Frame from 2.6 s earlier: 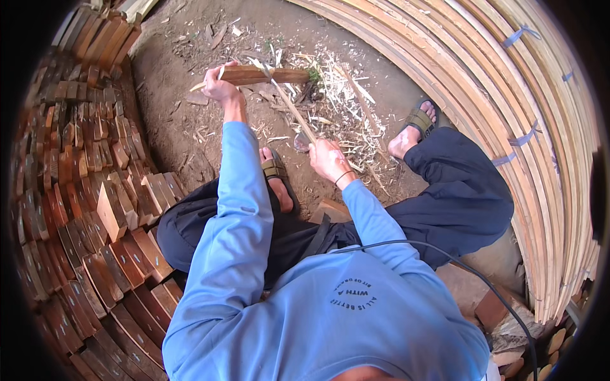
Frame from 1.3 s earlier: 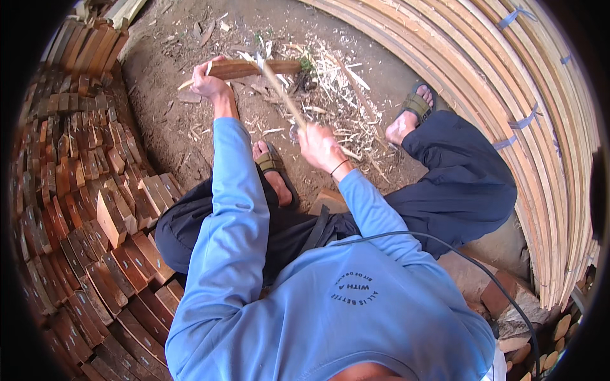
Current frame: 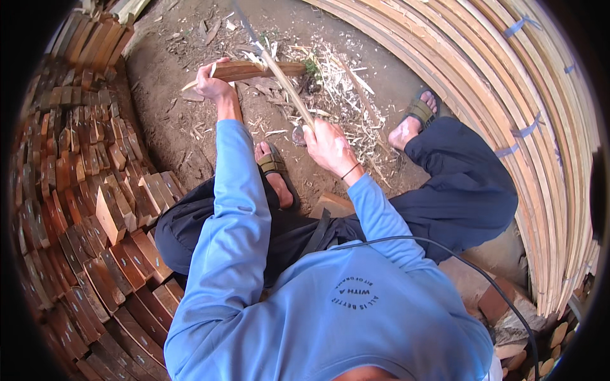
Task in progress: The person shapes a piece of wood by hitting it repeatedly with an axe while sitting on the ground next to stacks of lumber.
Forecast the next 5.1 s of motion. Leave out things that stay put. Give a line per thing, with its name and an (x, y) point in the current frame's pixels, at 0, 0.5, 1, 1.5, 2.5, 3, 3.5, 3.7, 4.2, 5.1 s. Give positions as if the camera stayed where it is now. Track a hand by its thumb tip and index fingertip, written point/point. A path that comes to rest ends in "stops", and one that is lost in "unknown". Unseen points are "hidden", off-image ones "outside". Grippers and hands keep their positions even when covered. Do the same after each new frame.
carved brown wood piece: (254, 70) (251, 68) (253, 70) (253, 40) (285, 28) (254, 56) (256, 59) (253, 57) (259, 50) (262, 50)
axe-like blade with long wooden handle: (292, 92) (288, 92) (295, 102) (378, 111) (343, 96) (300, 95) (296, 110) (294, 93) (299, 108) (300, 112)
left hand: (204, 69)/(217, 62) (203, 68)/(215, 61) (201, 71)/(209, 65) (196, 6)/(209, 6) outside (199, 43)/(212, 39) (205, 49)/(217, 45) (208, 44)/(214, 41) (221, 33)/(225, 33) (228, 32)/(232, 34)
right hand: (307, 128)/(314, 135) (305, 135)/(311, 141) (306, 139)/(313, 144) (383, 149)/(375, 156) (348, 115)/(342, 118) (310, 121)/(317, 127) (300, 133)/(304, 136) (303, 123)/(310, 124) (304, 130)/(311, 130) (301, 134)/(306, 133)

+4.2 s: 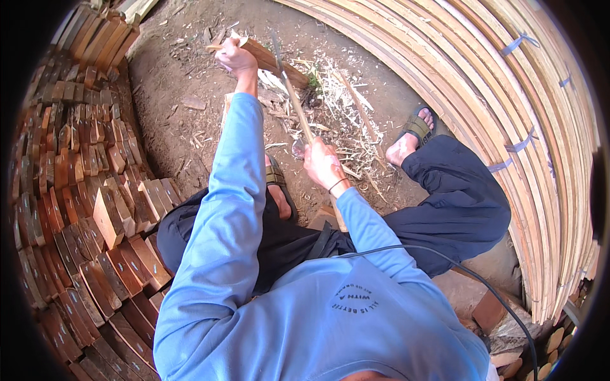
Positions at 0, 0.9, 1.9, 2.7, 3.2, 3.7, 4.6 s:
axe-like blade with long wooden handle: (304, 122) (304, 125) (312, 111) (310, 123) (320, 110) (309, 119) (363, 112)
left hand: (233, 41)/(237, 41) (241, 41)/(244, 43) (244, 41)/(252, 41) (239, 45)/(249, 45) (245, 39)/(255, 42) (239, 40)/(249, 42) (222, 22)/(227, 23)
right hand: (308, 144)/(315, 144) (305, 147)/(309, 146) (310, 140)/(317, 138) (317, 151)/(322, 147) (323, 143)/(327, 142) (314, 146)/(320, 144) (364, 131)/(360, 136)

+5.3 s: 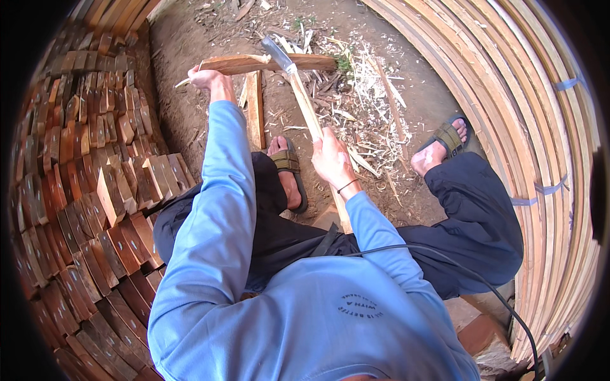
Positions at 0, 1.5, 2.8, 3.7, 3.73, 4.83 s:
carved brown wood piece: (262, 63) (290, 42) (295, 35) (306, 27) (313, 25) (271, 51)
axe-like blade with long wooden handle: (312, 120) (330, 104) (316, 112) (320, 106) (327, 108) (387, 127)
left hand: (194, 68)/(200, 66) (232, 24)/(247, 21) (247, 5)/(262, 9) outside outside (204, 38)/(213, 34)
right hand: (318, 139)/(322, 137) (328, 119)/(333, 123) (312, 129)/(317, 133) (319, 122)/(317, 130) (320, 125)/(318, 131) (382, 149)/(378, 146)

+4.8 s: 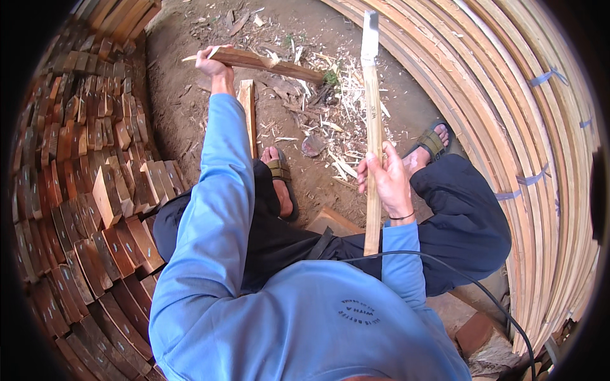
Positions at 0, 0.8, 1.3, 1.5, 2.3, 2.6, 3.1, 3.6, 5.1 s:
carved brown wood piece: (267, 64) (275, 57) (298, 46) (300, 45) (294, 53) (285, 60) (279, 64) (281, 63) (328, 31)
axe-like blade with long wooden handle: (375, 131) (309, 128) (340, 110) (340, 115) (328, 121) (319, 127) (320, 121) (326, 134) (524, 108)
left hand: (206, 49)/(214, 46) (220, 38)/(232, 33) (258, 11)/(272, 14) (267, 9)/(278, 11) (244, 25)/(255, 25) (232, 38)/(243, 35) (221, 49)/(234, 45) (226, 40)/(238, 39) outside
right hand: (371, 151)/(367, 150) (318, 147)/(320, 131) (338, 133)/(340, 144) (340, 129)/(341, 144) (330, 140)/(336, 152) (324, 150)/(330, 159) (320, 150)/(326, 159) (327, 152)/(332, 164) (512, 124)/(514, 144)

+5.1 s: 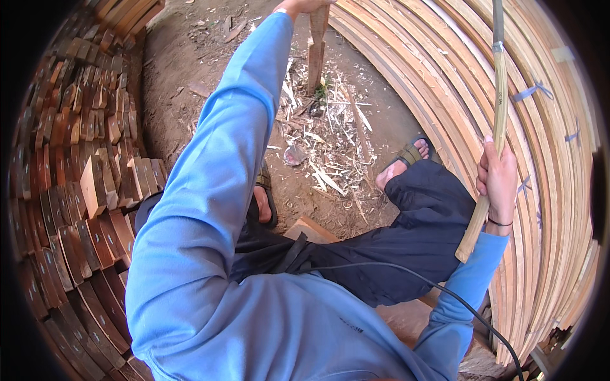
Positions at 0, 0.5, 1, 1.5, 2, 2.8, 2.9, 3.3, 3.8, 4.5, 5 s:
carved brown wood piece: (316, 44) (301, 42) (294, 49) (280, 49) (293, 49) (300, 39) (298, 39) stops
left hand: (332, 0)/(324, 0) outside (286, 2)/outside (255, 12)/outside outside outside outside outside outside stops
right hand: (488, 134)/(490, 154) (487, 137)/(487, 153) (482, 138)/(479, 149) (481, 141)/(479, 152) stops

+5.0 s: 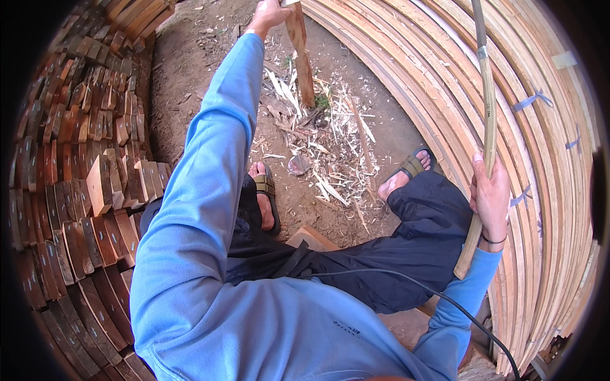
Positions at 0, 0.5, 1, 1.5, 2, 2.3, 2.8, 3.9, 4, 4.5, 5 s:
carved brown wood piece: (301, 52) (301, 54) (301, 63) (317, 63) (298, 69) (295, 70) (296, 65) (289, 86) (289, 86) (295, 85) (301, 83)
axe-like blade with long wooden handle: (490, 129) (490, 129) (494, 134) (495, 138) (491, 137) (480, 135) (482, 140) (320, 163) (319, 163) (320, 158) (338, 146)
left hand: (294, 7)/outside (295, 8)/outside (299, 15)/(297, 10) (323, 23)/(309, 12) (295, 29)/(281, 23) (290, 22)/(274, 18) (281, 22)/(288, 10) (251, 56)/(262, 53) (249, 56)/(259, 56) (258, 54)/(267, 57) (271, 52)/(276, 55)
right hand: (477, 154)/(475, 160) (478, 154)/(475, 161) (479, 157)/(478, 164) (480, 159)/(479, 168) (476, 160)/(475, 168) (466, 160)/(468, 168) (466, 163)/(469, 172) (326, 185)/(325, 191) (325, 185)/(324, 191) (322, 179)/(325, 186) (331, 178)/(335, 186)

